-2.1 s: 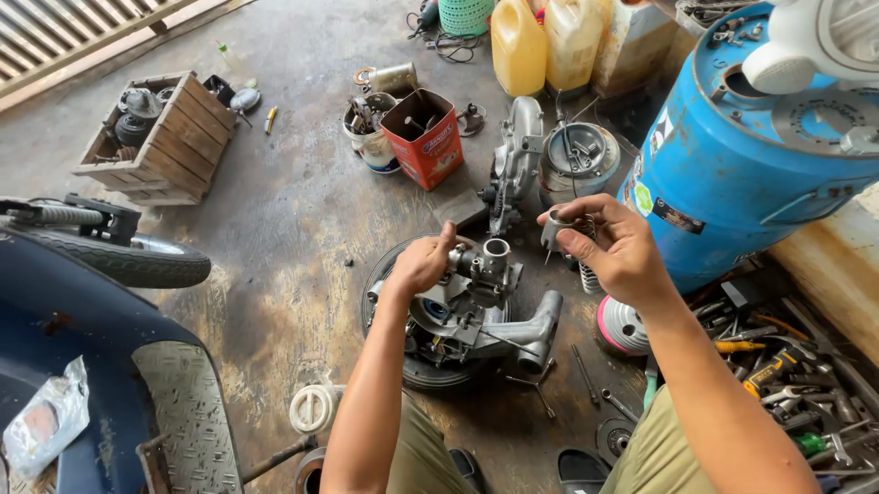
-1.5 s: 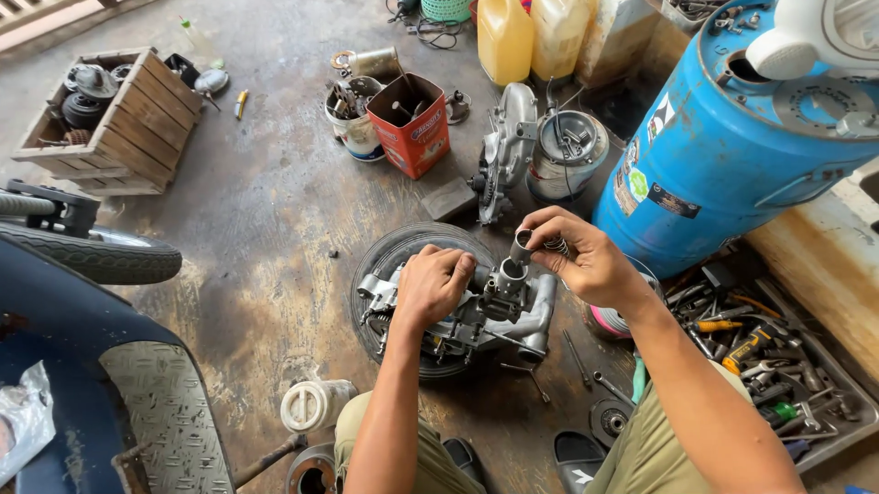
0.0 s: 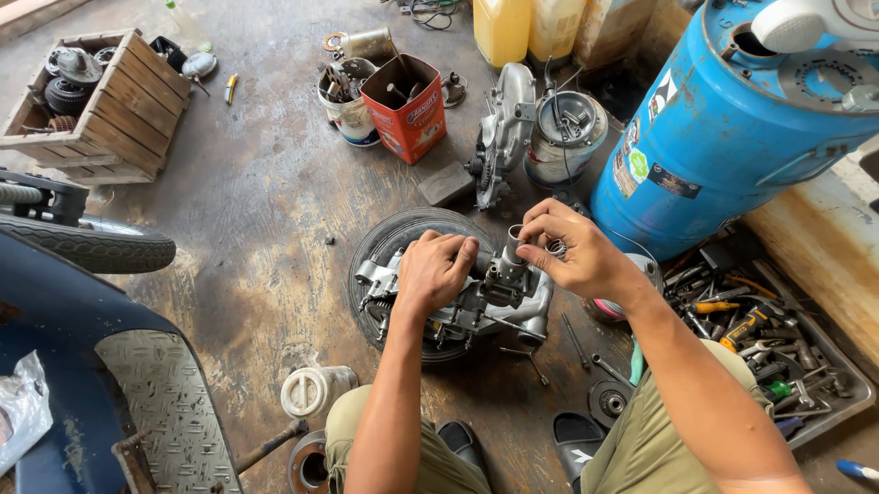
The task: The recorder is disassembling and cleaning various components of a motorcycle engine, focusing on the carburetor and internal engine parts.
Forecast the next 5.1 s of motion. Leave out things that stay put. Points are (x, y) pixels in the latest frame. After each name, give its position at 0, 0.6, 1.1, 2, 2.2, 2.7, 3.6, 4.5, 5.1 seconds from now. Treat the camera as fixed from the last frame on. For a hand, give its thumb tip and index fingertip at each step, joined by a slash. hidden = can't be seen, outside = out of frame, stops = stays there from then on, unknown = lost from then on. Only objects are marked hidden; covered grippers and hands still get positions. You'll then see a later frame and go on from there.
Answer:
metal coil spring: (555, 247) (552, 253) (556, 253) (529, 242) (531, 239) (518, 250) (512, 218) stops
round grey carburetor cap: (862, 97) (862, 97) (862, 97) (862, 97) (862, 97) (862, 97) (862, 97) (867, 117) outside
left hand: (475, 237)/(462, 267) (473, 238)/(459, 267) (474, 239)/(461, 267) (475, 241)/(463, 268) (475, 243)/(465, 270) (476, 242)/(462, 271) (472, 222)/(462, 243) (817, 144)/(820, 109) (783, 162)/(813, 115)
right hand: (519, 251)/(520, 247) (513, 262)/(523, 257) (521, 259)/(520, 257) (536, 210)/(526, 205) (536, 202)/(530, 197) (515, 262)/(495, 219) (515, 254)/(531, 178) (829, 113)/(846, 113) (822, 128)/(829, 115)

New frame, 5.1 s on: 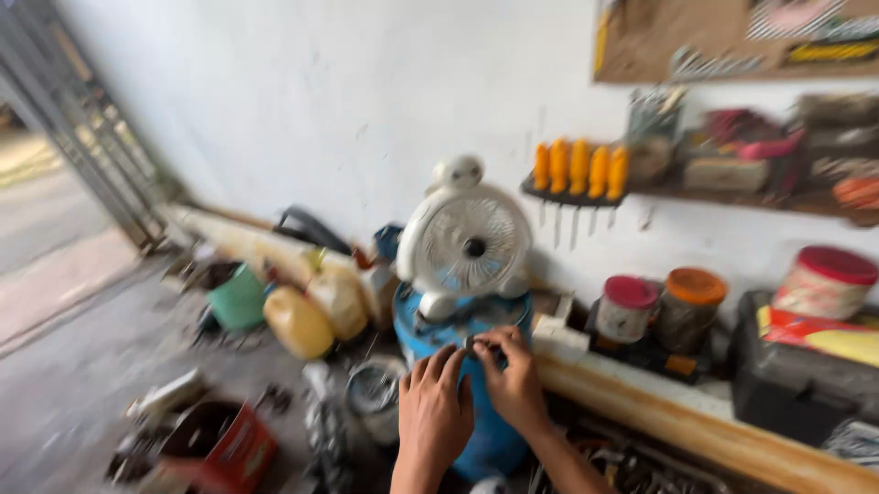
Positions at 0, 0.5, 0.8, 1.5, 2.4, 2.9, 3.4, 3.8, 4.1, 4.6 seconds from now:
round grey carburetor cap: (492, 354) outside outside outside outside outside outside outside stops
left hand: (466, 383)/(462, 349) outside outside outside outside stops
right hand: (477, 350)/(476, 341) (324, 483)/(318, 478) outside outside outside outside outside outside outside outside

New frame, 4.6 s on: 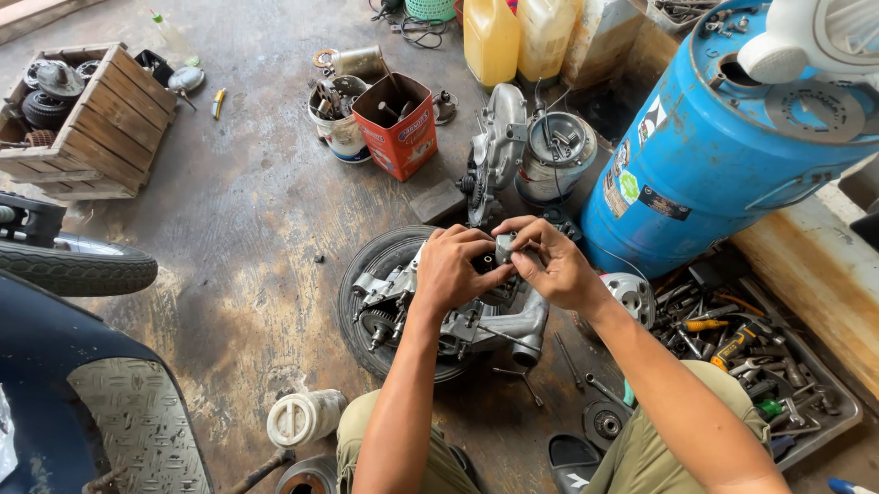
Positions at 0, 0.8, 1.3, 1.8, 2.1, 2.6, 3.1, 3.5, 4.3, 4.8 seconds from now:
left hand: (508, 269)/(495, 255) (486, 257)/(494, 248) (452, 238)/(464, 240) (461, 239)/(466, 240) stops
right hand: (513, 256)/(512, 248) (510, 256)/(523, 245) (500, 256)/(504, 215) (503, 259)/(509, 234) (502, 257)/(510, 231) (501, 259)/(513, 232) (509, 256)/(513, 199) (500, 261)/(511, 230) (503, 259)/(513, 218) (513, 254)/(498, 236)

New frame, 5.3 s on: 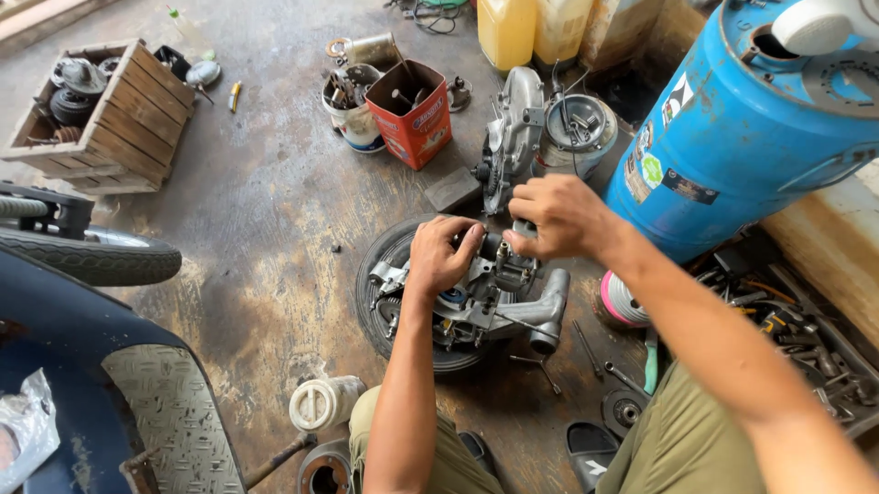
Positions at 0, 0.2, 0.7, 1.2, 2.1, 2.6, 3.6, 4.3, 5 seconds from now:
round grey carburetor cap: (523, 228) (525, 227) (529, 224) (533, 222) (542, 225) (533, 224) (532, 235) (544, 244) (527, 216)
silver engine crankcase with carburetor: (471, 299) (463, 299) (467, 299) (472, 282) (469, 282) (464, 281) (459, 287) (463, 291) (425, 267)
left hand: (478, 230)/(481, 229) (478, 229)/(481, 230) (462, 222)/(476, 222) (447, 223)/(464, 218) (420, 253)/(423, 263) (417, 264)/(422, 265) (385, 270)/(375, 283) (391, 275)/(380, 291) (354, 287)/(354, 302)
right hand: (506, 235)/(525, 217) (503, 227)/(524, 224) (500, 226)/(517, 209) (504, 296)/(536, 237) (500, 305)/(509, 309) (487, 311)/(492, 296) (461, 309)/(478, 301) (505, 327)/(501, 317) (485, 278)/(491, 272)

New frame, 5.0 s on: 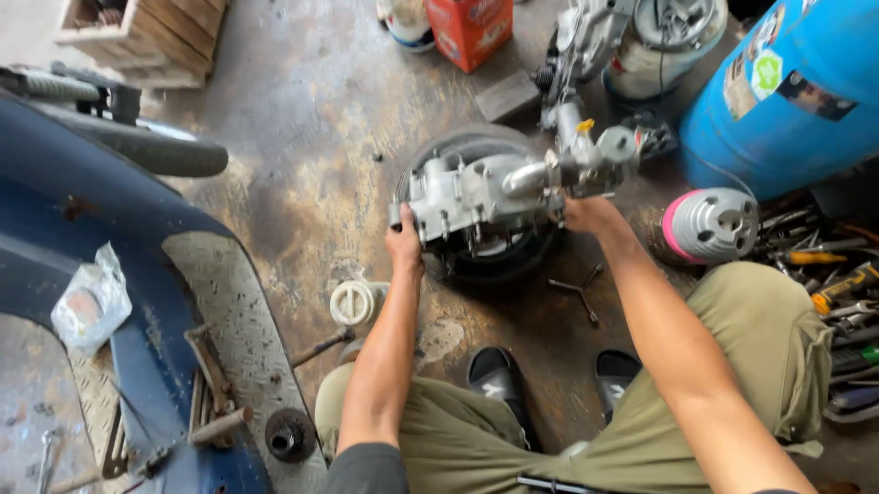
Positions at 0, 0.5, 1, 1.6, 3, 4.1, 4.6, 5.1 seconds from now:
round grey carburetor cap: (617, 144) (633, 181) (662, 234) (657, 225) (626, 171) (639, 201) (640, 198) (638, 191)
silver engine crankcase with carburetor: (488, 195) (496, 214) (501, 231) (505, 227) (492, 210) (496, 218) stops
left hand: (411, 209)/(410, 225) (385, 217)/(403, 228) (387, 210)/(405, 227) (401, 213)/(401, 231) (414, 217)/(401, 219) (396, 219)/(407, 223) (399, 219)/(391, 217) (392, 207)/(388, 208)
right hand: (553, 213)/(561, 207) (576, 224)/(559, 222) (593, 199)/(587, 193) (550, 241)/(551, 194) (535, 225)/(561, 200) (545, 245)/(559, 242) (554, 244)/(562, 252) (532, 236)/(560, 228)

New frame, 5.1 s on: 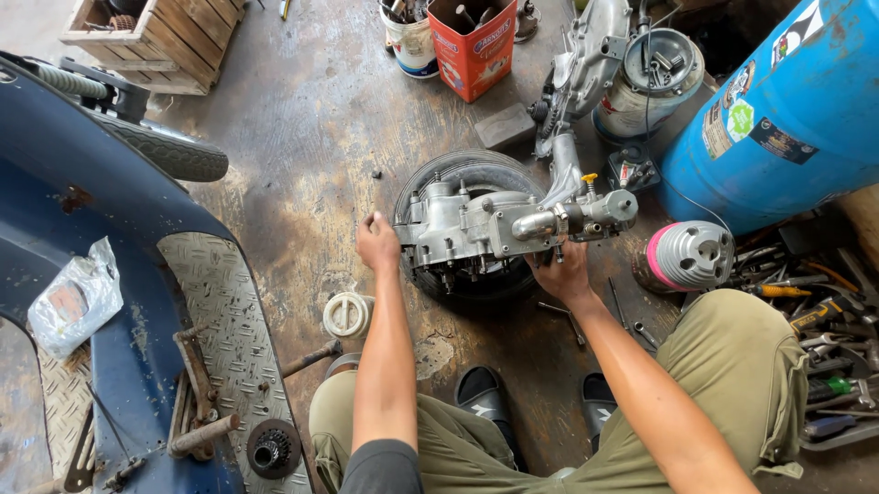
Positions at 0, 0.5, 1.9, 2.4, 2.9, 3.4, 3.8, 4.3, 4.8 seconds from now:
round grey carburetor cap: (621, 206) (600, 172) (605, 171) (596, 169) (609, 148) (574, 157) stops
silver engine crankcase with carburetor: (489, 225) (491, 210) (498, 212) (494, 208) (505, 195) (502, 201) (505, 202) stops
left hand: (384, 213)/(380, 214) (483, 208)/(473, 181) (493, 213)/(480, 178) (516, 243)/(487, 171) (528, 225)/(500, 160) (520, 228)/(489, 151) (478, 195)/(485, 155) (478, 189)/(484, 167) (486, 193)/(489, 172)
right hand: (522, 245)/(548, 238) (523, 242)/(542, 216) (536, 239)/(544, 228) (524, 234)/(532, 218) (536, 234)/(547, 232) (538, 220)/(555, 200) (534, 237)/(561, 199) (551, 209)/(545, 223) (561, 211)/(536, 225)

